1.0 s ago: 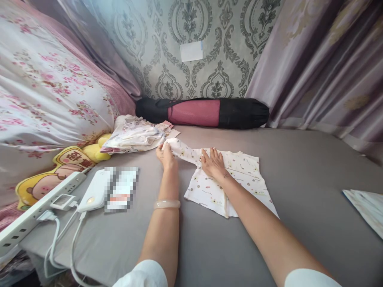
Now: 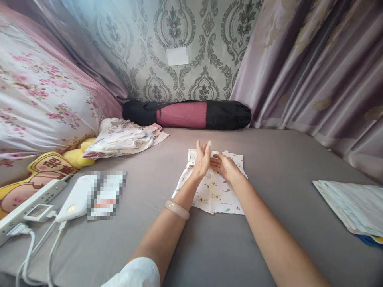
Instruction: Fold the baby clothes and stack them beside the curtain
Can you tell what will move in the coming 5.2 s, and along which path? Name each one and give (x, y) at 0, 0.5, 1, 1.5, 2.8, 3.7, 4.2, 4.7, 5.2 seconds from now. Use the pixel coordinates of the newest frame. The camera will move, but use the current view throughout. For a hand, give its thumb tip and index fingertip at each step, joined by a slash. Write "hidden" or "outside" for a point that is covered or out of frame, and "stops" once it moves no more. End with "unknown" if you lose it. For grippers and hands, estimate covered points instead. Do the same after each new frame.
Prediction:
left hand: (210, 148)/(203, 140) (200, 158)/(198, 147) (199, 159)/(196, 151) (208, 160)/(207, 152) (203, 158)/(197, 152) (211, 164)/(208, 156) (212, 172)/(209, 160) (206, 202)/(207, 186) (180, 192)/(180, 183)
right hand: (219, 153)/(211, 155) (218, 159)/(216, 154) (222, 160)/(221, 155) (221, 159)/(219, 153) (224, 158)/(228, 153) (217, 161)/(217, 155) (217, 172)/(217, 161) (221, 209)/(214, 192) (255, 209)/(244, 206)

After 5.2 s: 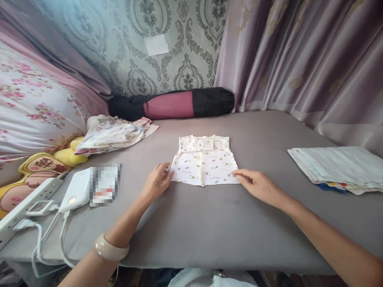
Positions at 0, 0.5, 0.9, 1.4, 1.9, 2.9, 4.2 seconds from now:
white patterned baby shirt: (204, 160) (205, 160) (205, 161) (207, 164) (206, 152) (207, 149) (204, 149)
left hand: (173, 172)/(173, 166) (180, 173)/(174, 164) (183, 174)/(182, 172) (181, 172)/(179, 171) (189, 156)/(188, 148) (188, 144)/(181, 140) (193, 147)/(188, 141)
right hand: (238, 176)/(229, 176) (239, 172)/(237, 166) (239, 173)/(234, 174) (246, 173)/(242, 172) (233, 167)/(229, 150) (223, 148)/(225, 141) (211, 147)/(212, 141)

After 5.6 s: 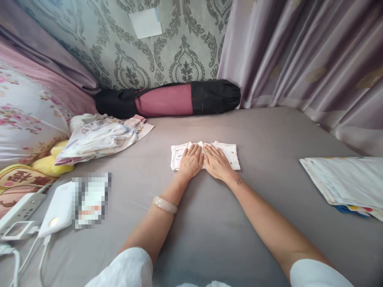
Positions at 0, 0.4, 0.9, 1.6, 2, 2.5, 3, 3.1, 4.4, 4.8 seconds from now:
left hand: (202, 154)/(201, 147) (201, 155)/(198, 146) (196, 153)/(189, 145) (190, 153)/(184, 146) (182, 150)/(176, 144) (177, 145)/(175, 142) (157, 142)/(164, 146) stops
right hand: (206, 157)/(204, 147) (209, 156)/(208, 146) (213, 154)/(217, 144) (219, 154)/(222, 145) (226, 151)/(232, 143) (223, 150)/(227, 141) (219, 153)/(223, 145) (216, 152)/(220, 144) (192, 154)/(196, 145) (185, 156)/(189, 146)

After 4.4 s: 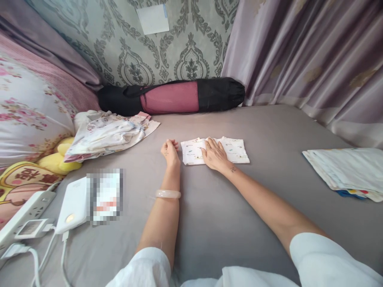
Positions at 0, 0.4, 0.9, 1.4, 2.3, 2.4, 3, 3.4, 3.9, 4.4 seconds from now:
left hand: (168, 138)/(174, 141) (168, 138)/(174, 141) (168, 137)/(173, 141) (165, 139)/(170, 142) (188, 138)/(190, 140) (192, 141)/(193, 141) (208, 151)/(207, 145) (203, 147)/(199, 140) (200, 147)/(198, 141) (194, 145)/(195, 140)
right hand: (202, 149)/(205, 141) (195, 151)/(198, 142) (185, 152)/(188, 142) (180, 153)/(181, 143) (203, 150)/(204, 141) (203, 151)/(204, 142) (212, 147)/(214, 140) (218, 144)/(222, 137) (221, 142)/(221, 142) (230, 146)/(223, 139)

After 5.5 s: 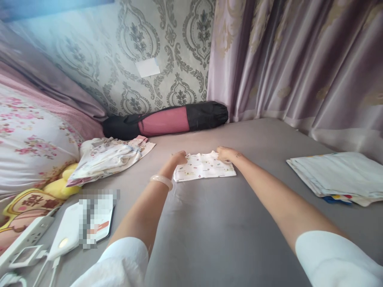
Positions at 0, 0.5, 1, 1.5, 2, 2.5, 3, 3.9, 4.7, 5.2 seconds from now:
white patterned baby shirt: (203, 166) (203, 162) (203, 154) (204, 169) stops
left hand: (184, 162)/(186, 159) (183, 155)/(183, 155) (180, 156)/(185, 153) (179, 183)/(190, 178) (199, 181)/(202, 177) (201, 171)/(200, 174) (203, 167)/(201, 160) (202, 168)/(202, 160) (197, 164)/(194, 159) (194, 164)/(190, 160)
right hand: (220, 159)/(216, 155) (220, 153)/(220, 152) (228, 151)/(221, 151) (234, 173)/(222, 171) (214, 178)/(209, 177) (212, 170)/(210, 173) (206, 169)/(204, 160) (205, 168)/(202, 159) (209, 165)/(209, 157) (212, 164)/(213, 156)

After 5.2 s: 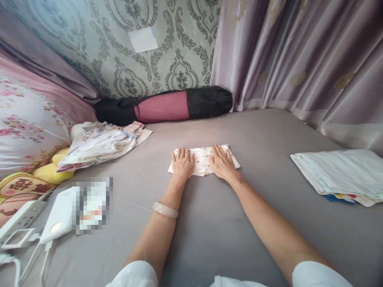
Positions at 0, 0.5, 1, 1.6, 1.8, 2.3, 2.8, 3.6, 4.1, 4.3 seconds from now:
left hand: (192, 154)/(188, 149) (185, 156)/(185, 151) (162, 147)/(163, 147) (159, 151)/(158, 149) (159, 151)/(158, 149) (159, 150)/(158, 149) (160, 150)/(159, 149) (160, 150)/(159, 149) (144, 147)/(146, 146) (145, 147)/(147, 145)
right hand: (212, 155)/(213, 147) (218, 153)/(221, 146) (222, 153)/(226, 146) unknown

